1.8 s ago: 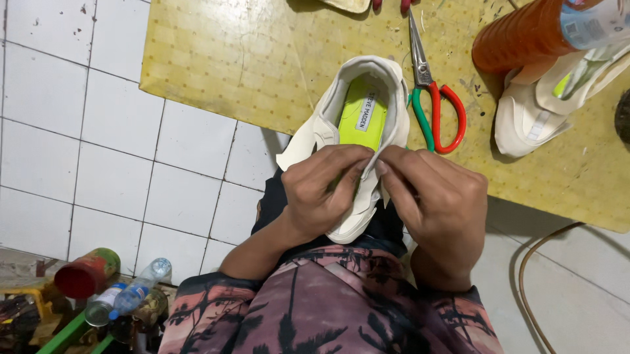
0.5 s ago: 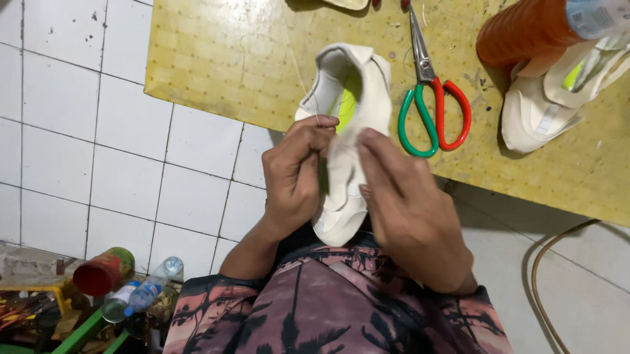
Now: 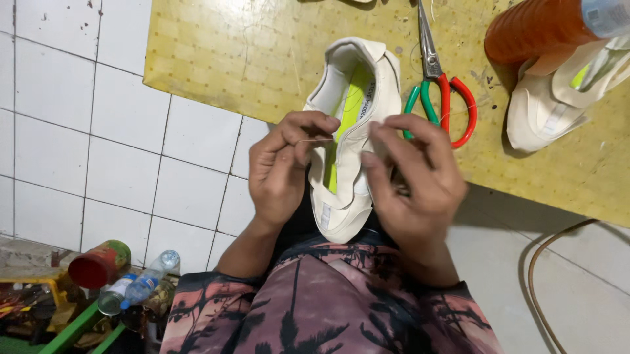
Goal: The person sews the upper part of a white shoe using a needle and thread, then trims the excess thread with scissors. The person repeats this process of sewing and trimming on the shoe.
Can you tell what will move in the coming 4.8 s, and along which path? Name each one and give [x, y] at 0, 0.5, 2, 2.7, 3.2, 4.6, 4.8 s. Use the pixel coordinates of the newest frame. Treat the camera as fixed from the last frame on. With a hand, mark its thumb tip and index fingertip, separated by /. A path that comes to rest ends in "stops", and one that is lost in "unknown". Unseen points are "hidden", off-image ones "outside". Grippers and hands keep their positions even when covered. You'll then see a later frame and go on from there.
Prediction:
sewing awl needle: hidden [384, 176] [373, 191] [381, 191] [379, 188] hidden [358, 163]
thin cream thread: [317, 140] [313, 133] [314, 142] [309, 128] [305, 126] [250, 76] [250, 76]
left hand: [302, 148]/[307, 164] [316, 138]/[329, 135] [290, 150]/[291, 154] [328, 137]/[323, 139] [327, 138]/[321, 139] [341, 150]/[335, 143] [342, 147]/[338, 143]
right hand: [380, 141]/[385, 126] [356, 152]/[356, 151] [344, 168]/[331, 165] [345, 163]/[336, 164] [346, 162]/[336, 159] [427, 159]/[419, 118] [367, 162]/[361, 153]

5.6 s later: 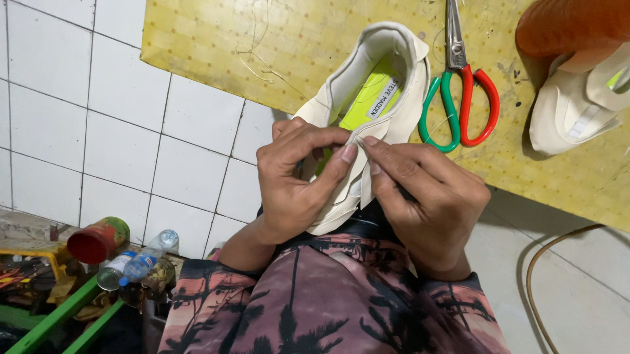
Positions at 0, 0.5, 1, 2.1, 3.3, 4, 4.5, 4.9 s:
white shoe with lime insole: [366, 126] [369, 128] [371, 129] [358, 125] [382, 146] [388, 148] stops
sewing awl needle: [362, 146] hidden hidden [419, 184] hidden hidden hidden hidden
thin cream thread: [256, 59] [256, 59] [256, 59] [256, 59] [328, 90] [332, 93] [339, 94] [342, 89]
left hand: [355, 146]/[353, 142] [361, 152]/[361, 151] [372, 155]/[370, 159] [373, 153]/[367, 159] [379, 158]/[383, 149] [373, 163]/[380, 147] [384, 163]/[381, 166] [387, 159]/[392, 157]
right hand: [375, 149]/[367, 141] [387, 158]/[376, 149] [400, 160]/[371, 140] [387, 143]/[380, 142] [396, 154]/[399, 156] [384, 166]/[387, 162] [415, 190]/[409, 191] [416, 183]/[425, 187]

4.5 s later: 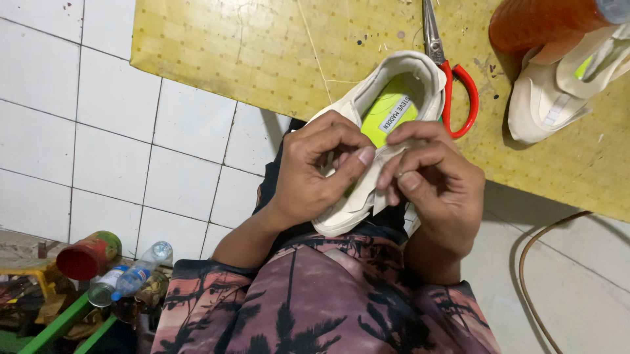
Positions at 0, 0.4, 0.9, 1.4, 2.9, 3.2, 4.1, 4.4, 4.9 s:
thin cream thread: [325, 84] [328, 80] [323, 77] [322, 121] [312, 113] [317, 101] [363, 151] [330, 80] [326, 93]
left hand: [371, 152]/[369, 155] [374, 149]/[378, 146] [381, 155]/[376, 146] [318, 166]/[330, 182] [369, 157]/[362, 150] [383, 160]/[372, 157] [377, 165]/[376, 157] [386, 159]/[389, 162] [382, 159]/[386, 157]
right hand: [402, 175]/[396, 178] [403, 172]/[412, 175] [372, 173]/[409, 132] [377, 158]/[407, 132] [391, 166]/[381, 153] [407, 160]/[388, 141] [409, 156]/[415, 157] [416, 154]/[414, 155] [407, 154]/[410, 157]

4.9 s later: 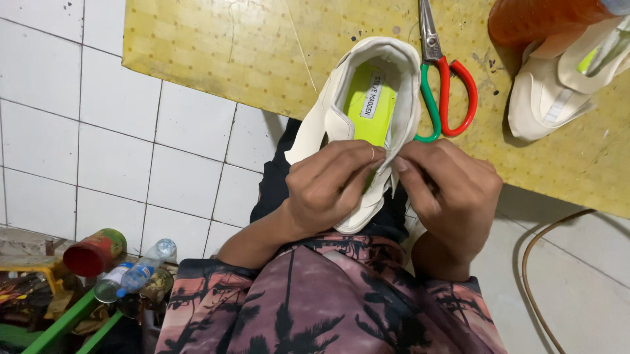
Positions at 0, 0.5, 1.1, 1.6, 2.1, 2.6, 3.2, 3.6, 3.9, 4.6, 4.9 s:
white shoe with lime insole: [366, 133] [360, 132] [357, 130] [360, 126] [363, 125] [366, 121] [370, 121] [370, 118] [367, 117] [369, 121] [370, 121]
sewing awl needle: hidden hidden [408, 203] [457, 179] [504, 157] [400, 178] [400, 189] [400, 181] [406, 179] [383, 153] [374, 143]
thin cream thread: [315, 88] [356, 141] [339, 154] [340, 154] [394, 135] [331, 134] [309, 88] [305, 87] [322, 109] [330, 126] [334, 123]
left hand: [375, 156]/[379, 154] [364, 146]/[365, 142] [362, 154]/[337, 161] [358, 154]/[328, 158] [359, 152]/[328, 179] [301, 126]/[320, 131] [359, 128]/[355, 133] [357, 122]/[351, 132] [346, 134]/[351, 129] [353, 144]/[349, 140] [354, 143]/[352, 140]
right hand: [402, 151]/[404, 154] [418, 181]/[418, 190] [387, 223]/[385, 175] [371, 174]/[371, 152] [488, 121]/[487, 104] [370, 137]/[375, 134] [370, 140]/[373, 139] [371, 152]/[371, 157] [372, 150]/[373, 155] [392, 150]/[382, 122] [382, 143]/[381, 145]

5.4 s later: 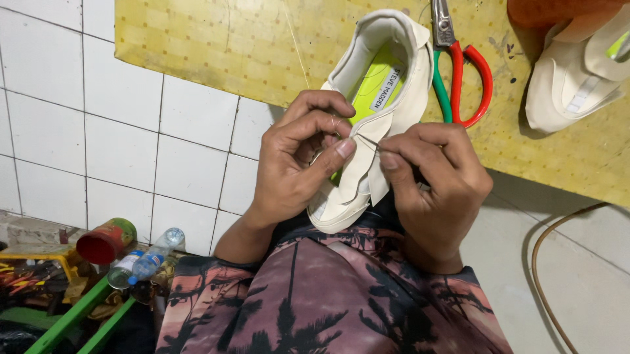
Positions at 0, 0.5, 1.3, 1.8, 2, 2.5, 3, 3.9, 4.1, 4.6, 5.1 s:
white shoe with lime insole: [372, 120] [373, 120] [374, 119] [364, 115] [360, 113] [355, 109] [353, 109] [356, 113] [355, 112] stops
sewing awl needle: [374, 144] [401, 155] [405, 211] [387, 194] [383, 193] [363, 184] [377, 178] [447, 161] [487, 142] [394, 190] [395, 189]
thin cream thread: [334, 124] [334, 125] [336, 127] [321, 109] [317, 110] [308, 112] [316, 118] [284, 61] [282, 54] stops
left hand: [353, 143]/[354, 137] [357, 144]/[356, 143] [355, 139]/[352, 133] [333, 130]/[342, 117] [329, 123]/[333, 117] [329, 126]/[330, 117] [292, 109]/[312, 112] [344, 148]/[330, 121] [345, 145]/[334, 124] [347, 136]/[342, 126] [343, 135]/[343, 129]
right hand: [386, 143]/[386, 143] [371, 152]/[390, 147] [392, 217]/[375, 193] [358, 181]/[332, 170] [353, 180]/[328, 169] [351, 175]/[323, 165] [354, 175]/[339, 154] [423, 164]/[430, 145] [462, 136]/[473, 108] [367, 152]/[360, 136] [371, 149]/[360, 133]

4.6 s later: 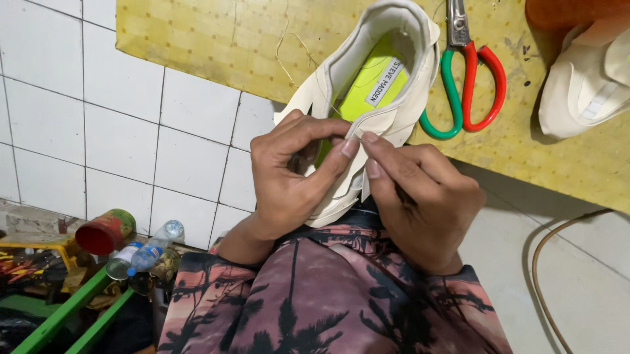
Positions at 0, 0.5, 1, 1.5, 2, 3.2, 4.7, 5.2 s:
sewing awl needle: [404, 197] [405, 196] [411, 195] [413, 193] [418, 198] [426, 176] [453, 170] [444, 164]
thin cream thread: [293, 55] [293, 55] [293, 55] [293, 55] [293, 55] [293, 55] [325, 31] [328, 42]
left hand: [356, 140]/[352, 130] [353, 139]/[353, 133] [356, 140]/[355, 134] [357, 140]/[356, 136] [366, 144]/[365, 142] [384, 148]/[375, 158] [398, 150]/[416, 147] [394, 150]/[406, 145]
right hand: [376, 156]/[370, 141] [380, 154]/[371, 138] [381, 155]/[373, 139] [384, 154]/[373, 138] [401, 157]/[382, 145] [403, 142]/[389, 138] [431, 140]/[433, 149] [423, 146]/[428, 155]

